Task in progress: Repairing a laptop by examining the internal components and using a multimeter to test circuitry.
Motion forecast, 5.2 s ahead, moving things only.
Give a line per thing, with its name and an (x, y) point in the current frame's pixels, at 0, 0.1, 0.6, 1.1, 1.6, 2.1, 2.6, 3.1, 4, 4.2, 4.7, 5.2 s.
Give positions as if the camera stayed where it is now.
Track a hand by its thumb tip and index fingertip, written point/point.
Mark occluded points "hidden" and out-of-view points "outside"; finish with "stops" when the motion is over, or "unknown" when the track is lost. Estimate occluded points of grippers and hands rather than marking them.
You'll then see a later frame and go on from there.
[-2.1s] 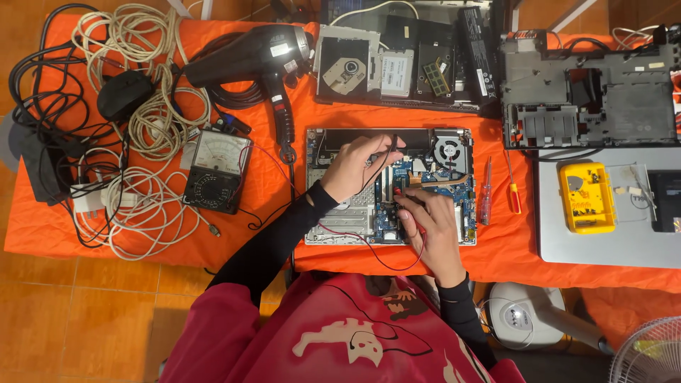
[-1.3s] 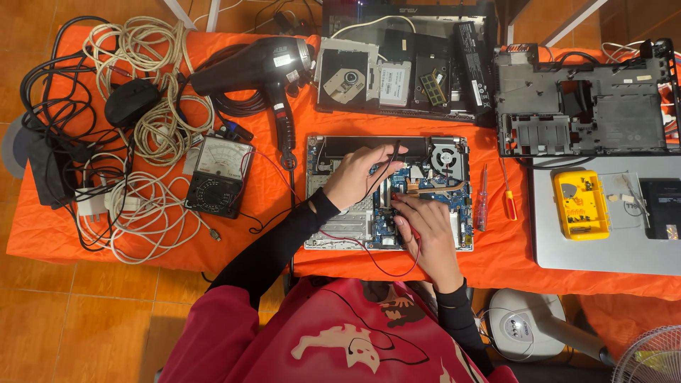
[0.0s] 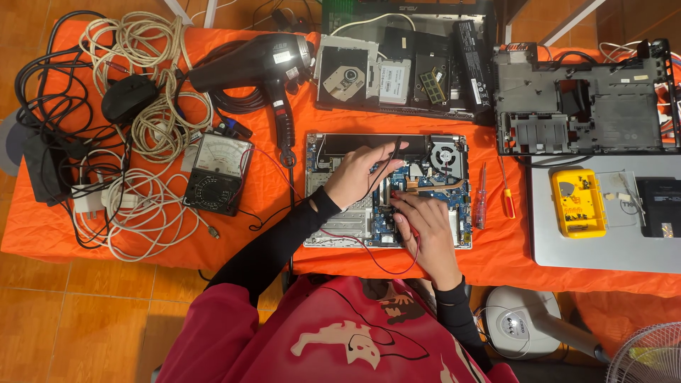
red multimeter probe: (401, 203) (401, 204) (406, 210) (407, 207) (409, 219) (403, 210) (406, 222) (407, 220) (416, 218) (417, 215) (413, 218) (409, 218)
right hand: (395, 216)/(394, 201) (395, 216)/(394, 201) (399, 217)/(397, 202) (401, 217)/(400, 205) (399, 216)/(396, 203) (402, 218)/(396, 211) (404, 220)/(399, 217) (404, 219)/(398, 218) (416, 211)/(405, 216) (420, 207)/(407, 213) (416, 213)/(406, 216) (411, 215)/(403, 217)

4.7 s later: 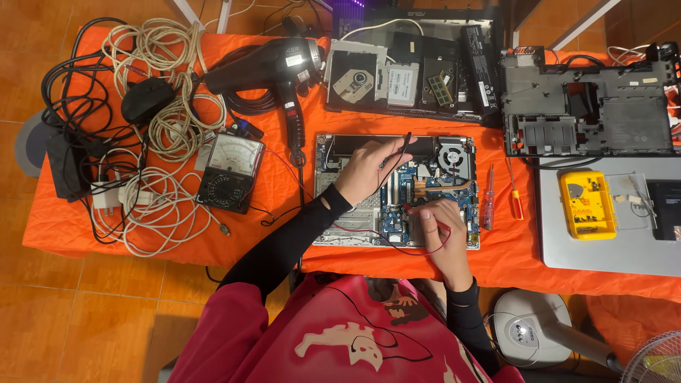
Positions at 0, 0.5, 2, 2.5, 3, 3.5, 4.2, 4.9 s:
right hand: (425, 209)/(415, 213) (420, 212)/(412, 214) (417, 212)/(411, 211) (417, 212)/(411, 211) (415, 213)/(410, 211) (411, 215)/(408, 209) stops

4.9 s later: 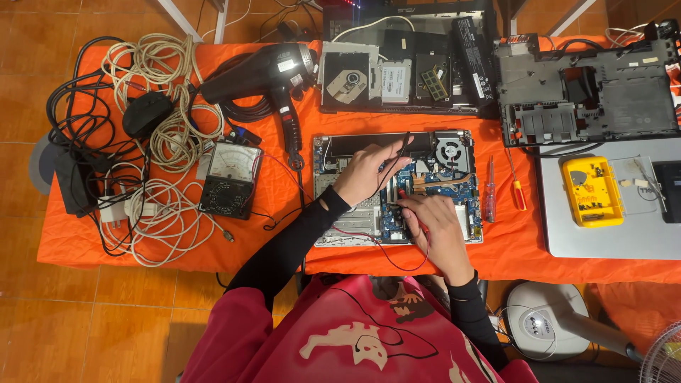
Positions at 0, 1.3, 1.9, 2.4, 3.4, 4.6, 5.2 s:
black multimeter probe: (402, 148) (400, 154) (442, 254) (368, 242) hidden hidden hidden
red multimeter probe: (410, 205) (435, 220) (435, 199) (399, 211) (201, 181) stops
left hand: (407, 162)/(410, 133) (405, 161)/(404, 154) (429, 244)/(453, 239) (389, 237)/(389, 232) (157, 202)/(148, 181) (410, 185)/(413, 166) (399, 191)/(402, 174)
right hand: (404, 212)/(402, 201) (425, 218)/(424, 213) (431, 229)/(438, 205) (435, 235)/(446, 216) (458, 216)/(454, 210) (479, 145)/(473, 133) (466, 149)/(460, 138)

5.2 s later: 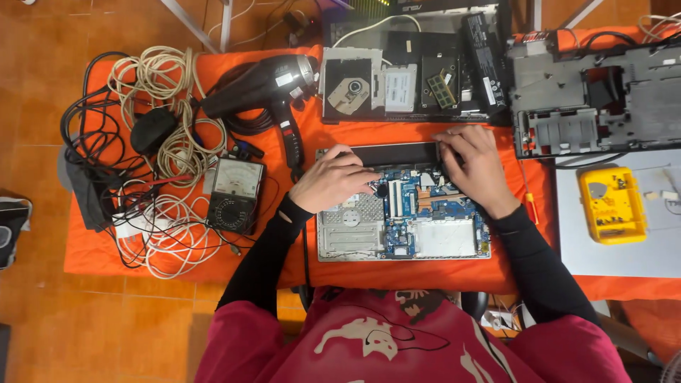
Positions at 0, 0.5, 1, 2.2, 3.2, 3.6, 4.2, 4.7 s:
left hand: (371, 196)/(376, 177) (369, 194)/(374, 186) (369, 193)/(374, 188) (369, 195)/(376, 192) (382, 213)/(382, 172) (354, 207)/(347, 177) (391, 242)/(397, 201) (393, 238)/(394, 211)
right hand: (445, 151)/(439, 138) (448, 153)/(442, 139) (448, 155)/(440, 140) (452, 159)/(445, 151) (467, 156)/(458, 151) (480, 156)/(470, 151) (446, 187)/(445, 180) (457, 196)/(456, 190)

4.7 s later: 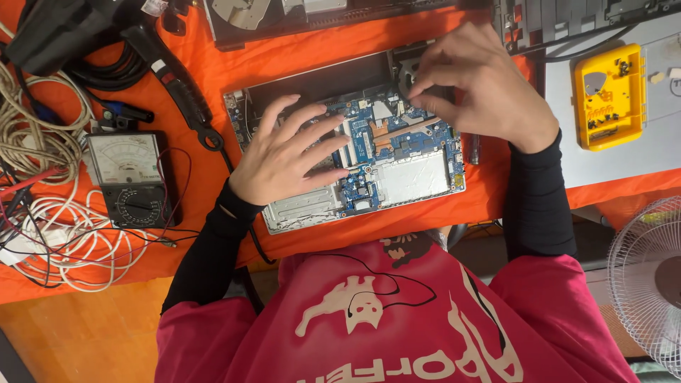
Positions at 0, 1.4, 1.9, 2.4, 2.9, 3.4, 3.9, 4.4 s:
small fan cable with white connector: (406, 100) (404, 110) (402, 119) (403, 114) (395, 101) (369, 93) (371, 109) (372, 107)
left hand: (346, 174)/(341, 139) (341, 175)/(340, 143) (339, 183)/(336, 150) (340, 181)/(336, 149) (342, 179)/(341, 148) (342, 181)/(339, 150) (349, 186)/(335, 152) (354, 182)/(334, 156)
right hand: (418, 102)/(416, 96) (420, 121)/(412, 110) (412, 127)/(410, 115) (427, 122)/(413, 112) (402, 124)/(399, 100) (375, 105)/(377, 89) (377, 115)/(383, 103) (377, 112)/(385, 100)

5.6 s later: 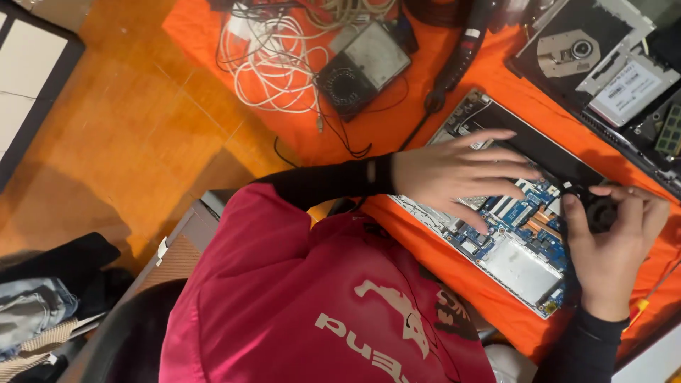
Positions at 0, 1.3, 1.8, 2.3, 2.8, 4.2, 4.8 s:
black multimeter probe: hidden hidden hidden (572, 141) (605, 157) (555, 189) hidden
red multimeter probe: hidden hidden hidden (581, 210) (590, 221) (543, 229) (584, 244)
left hand: (480, 234)/(521, 194) (389, 9)/(398, 5) (599, 218)/(645, 223) (541, 151)/(604, 142) (558, 170)/(597, 163) (540, 179)/(557, 184) (554, 204)/(573, 201)
right hand: (576, 218)/(598, 212) (610, 205)/(619, 201) (591, 213)/(609, 218) (626, 219)/(629, 216) (642, 220)/(647, 215) (582, 218)/(569, 215) (596, 225)/(581, 228)

